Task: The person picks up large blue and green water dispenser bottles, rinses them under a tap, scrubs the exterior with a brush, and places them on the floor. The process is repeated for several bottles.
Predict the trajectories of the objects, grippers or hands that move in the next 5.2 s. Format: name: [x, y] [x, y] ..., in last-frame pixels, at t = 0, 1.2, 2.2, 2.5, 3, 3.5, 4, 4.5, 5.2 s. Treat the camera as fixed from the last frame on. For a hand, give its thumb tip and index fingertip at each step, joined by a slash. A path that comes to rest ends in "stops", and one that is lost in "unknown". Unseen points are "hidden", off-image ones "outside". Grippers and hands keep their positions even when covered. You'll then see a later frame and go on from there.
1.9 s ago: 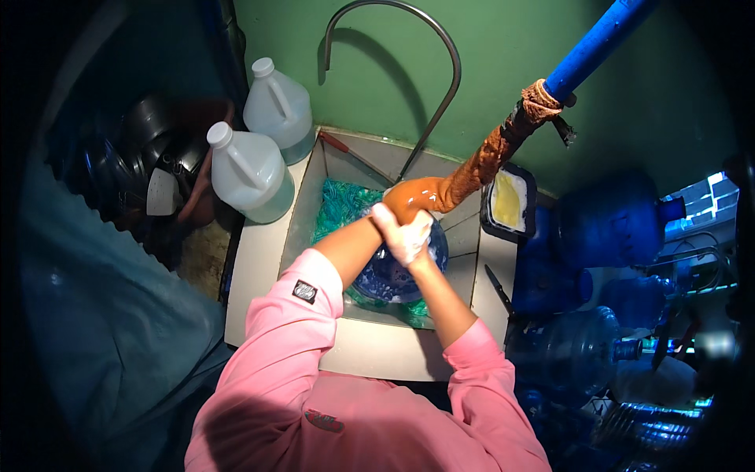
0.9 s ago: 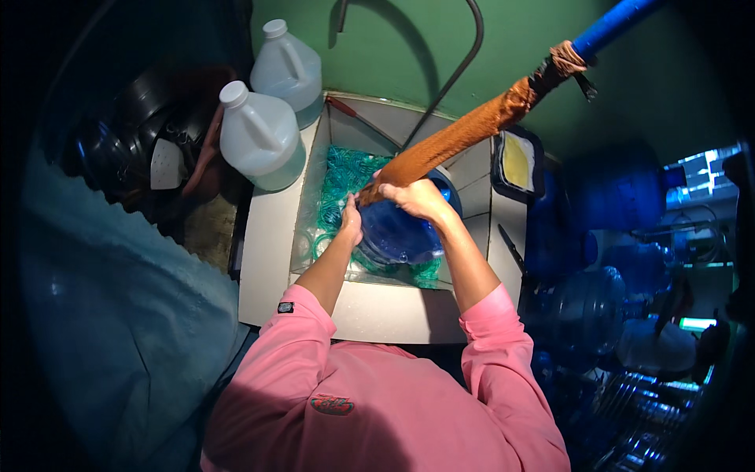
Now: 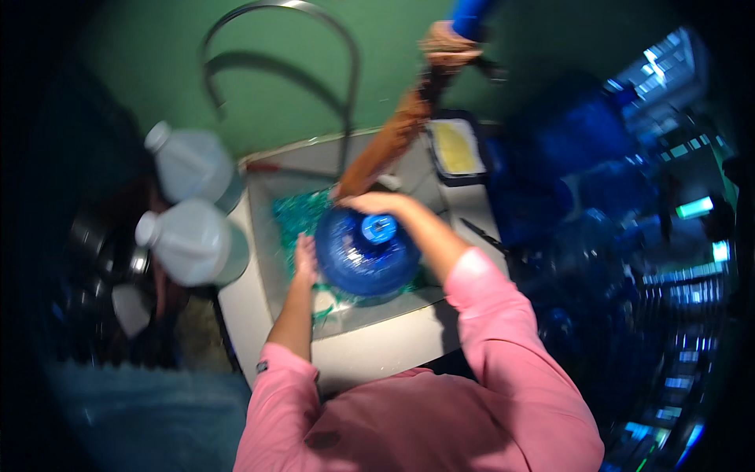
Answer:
blue water bottle with white label: [366, 248] [375, 252] [375, 256] [382, 259] [366, 256] [373, 229] [374, 254] [370, 247] [379, 250]
blue hose with orange cloth sleeve: [395, 136] [328, 118] [381, 130] [397, 136] [384, 127] [413, 112] [373, 128] [365, 129] [407, 140]
left hand: [300, 232]/[312, 236] [374, 240]/[363, 223] [403, 230]/[384, 212] [393, 216]/[375, 175] [387, 196]/[384, 193] [432, 173]/[407, 127] [377, 194]/[368, 189] [361, 201]/[355, 191] [381, 218]/[370, 202]
right hand: [341, 211]/[333, 204] [358, 230]/[361, 222] [396, 193]/[387, 183] [373, 232]/[388, 200] [344, 233]/[343, 213] [356, 164]/[365, 142] [337, 217]/[344, 199] [336, 212]/[343, 196] [345, 226]/[353, 209]

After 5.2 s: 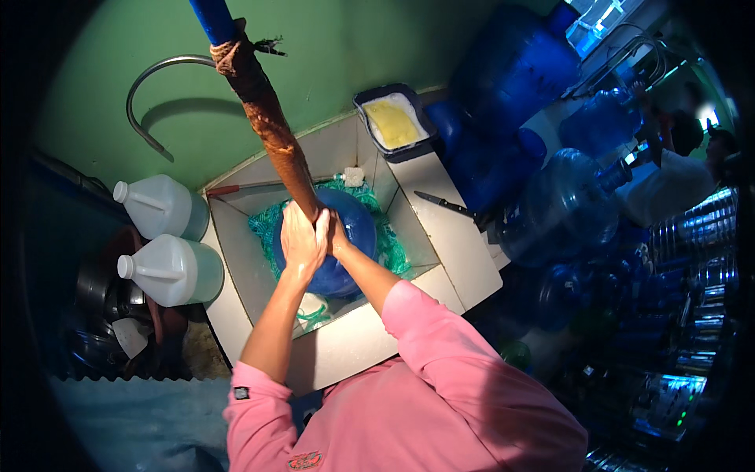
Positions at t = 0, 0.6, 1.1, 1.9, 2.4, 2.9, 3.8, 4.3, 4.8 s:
blue water bottle with white label: [340, 242] [338, 248] [328, 233] [190, 234] [187, 239] [244, 256] [336, 235] [331, 238] [340, 236]
blue hose with orange cloth sleeve: [275, 136] [263, 112] [263, 112] [263, 112] [263, 112] [263, 112] [258, 117] [283, 125] [263, 140]
left hand: [322, 211]/[309, 198] [264, 266]/[252, 257] [240, 302]/[226, 257] [174, 439]/[55, 240] outside/[43, 226] [144, 396]/[109, 255] [233, 112]/[249, 101] [285, 173]/[291, 157] [308, 168]/[308, 182]
right hand: [301, 227]/[306, 209] [489, 198]/[461, 165] [523, 162]/[494, 159] [315, 240]/[299, 252] [302, 250]/[289, 260] [353, 237]/[338, 242] [304, 200]/[320, 183] [296, 204]/[310, 186] [300, 230]/[302, 205]

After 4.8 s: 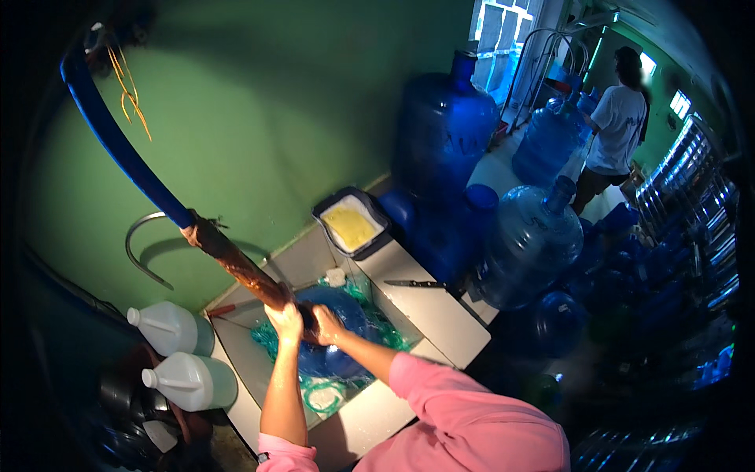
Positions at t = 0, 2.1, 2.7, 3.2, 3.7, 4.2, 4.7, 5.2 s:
blue water bottle with white label: [330, 334] [317, 341] [254, 405] [251, 410] [249, 409] [254, 409] [260, 408] [260, 412]
small blue bottle cap: hidden hidden hidden [388, 365] [369, 356] [348, 344] [326, 331] [320, 333]
left hand: [285, 284]/[289, 295] [257, 358]/[268, 337] outside/[197, 446] outside/[206, 462] outside/[213, 458] outside/[216, 458] outside/[233, 454] unknown
right hand: [294, 336]/[292, 314] [496, 235]/[468, 216] [329, 359]/[327, 365] [387, 348]/[390, 345] [387, 374]/[391, 368] [388, 367]/[388, 360] [318, 322]/[320, 324] [316, 326]/[312, 327]

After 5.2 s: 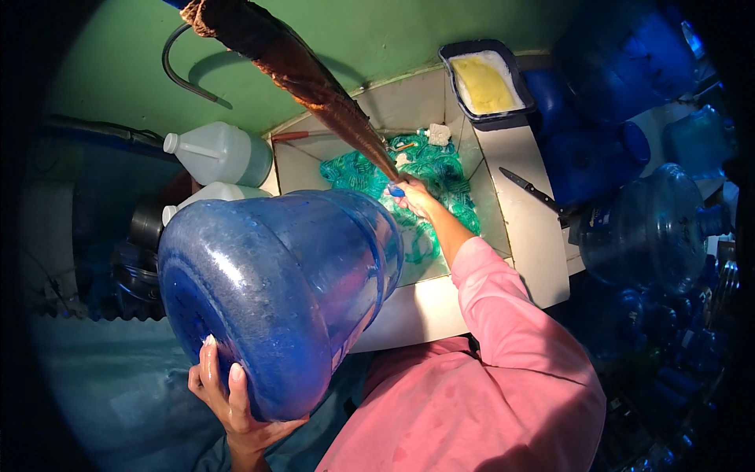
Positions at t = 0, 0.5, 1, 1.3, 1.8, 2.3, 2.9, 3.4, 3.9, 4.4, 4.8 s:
blue water bottle with white label: [279, 290] [277, 297] [276, 299] [277, 282] [266, 256] [431, 319] outside outside [662, 423] [686, 378] [684, 368]
small blue bottle cap: [396, 191] [391, 187] [393, 191] [422, 216] [481, 270] [543, 331] outside outside [674, 444] [694, 392] [695, 378]
right hand: [395, 182]/[391, 181] [387, 173]/[387, 172] [390, 192]/[388, 192] [359, 238]/[359, 245] [412, 188]/[390, 197] [539, 320]/[545, 304] outside outside unknown

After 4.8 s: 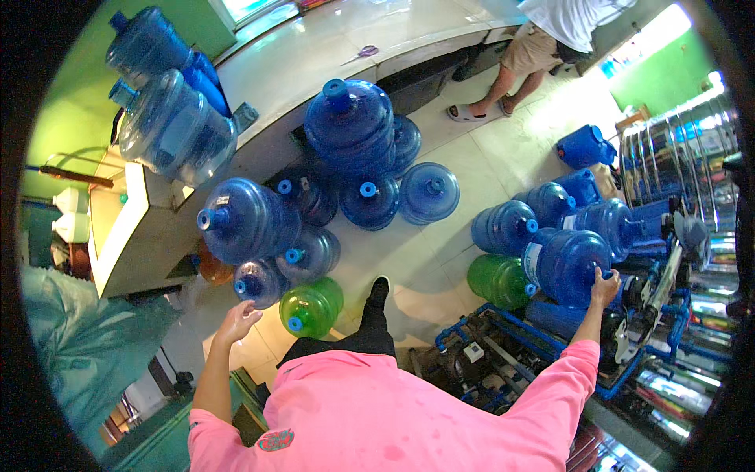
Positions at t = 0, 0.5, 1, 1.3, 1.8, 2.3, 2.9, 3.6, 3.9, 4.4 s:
deep blue water bottle: [349, 127] [349, 127] [349, 127] [351, 124] [440, 124] [447, 147] [415, 129] [407, 140] [411, 141] [415, 145]
left hand: [260, 313]/[252, 303] [285, 314]/[277, 306] [310, 289]/[304, 279] [302, 251]/[299, 245] [313, 224]/[312, 221] [302, 219]/[300, 217] [299, 224]/[297, 221] [296, 233]/[292, 228] [301, 269]/[295, 264] [309, 345]/[301, 342]
right hand: [599, 269]/[613, 272] [597, 267]/[614, 262] [363, 135]/[369, 105] [348, 109]/[357, 93] [523, 83]/[551, 87] [505, 115]/[522, 111] [435, 115]/[452, 106] [431, 134]/[439, 122] [430, 133]/[438, 117] [425, 197]/[442, 163]

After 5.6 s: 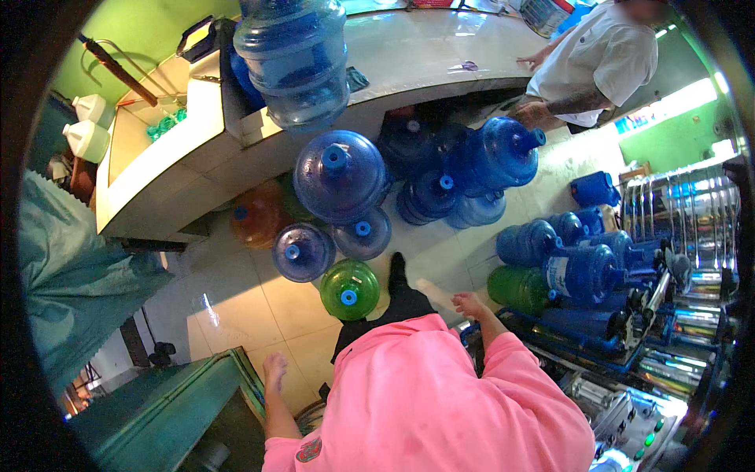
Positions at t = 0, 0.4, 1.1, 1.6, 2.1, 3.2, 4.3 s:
blue water bottle with small sticker: [340, 177] [340, 177] [340, 177] [340, 177] [340, 177] [340, 177] [262, 186]
left hand: [278, 352]/[280, 354] [294, 348]/[295, 349] [298, 343]/[296, 343] [295, 339]/[294, 340] [287, 336]/[288, 339] [287, 347]/[288, 350] [294, 376]/[294, 374]
right hand: [452, 297]/[450, 294] [421, 261]/[420, 259] [425, 264]/[424, 265] [425, 256]/[423, 256] [416, 272]/[415, 272] [389, 229]/[404, 205] [248, 187]/[252, 155]

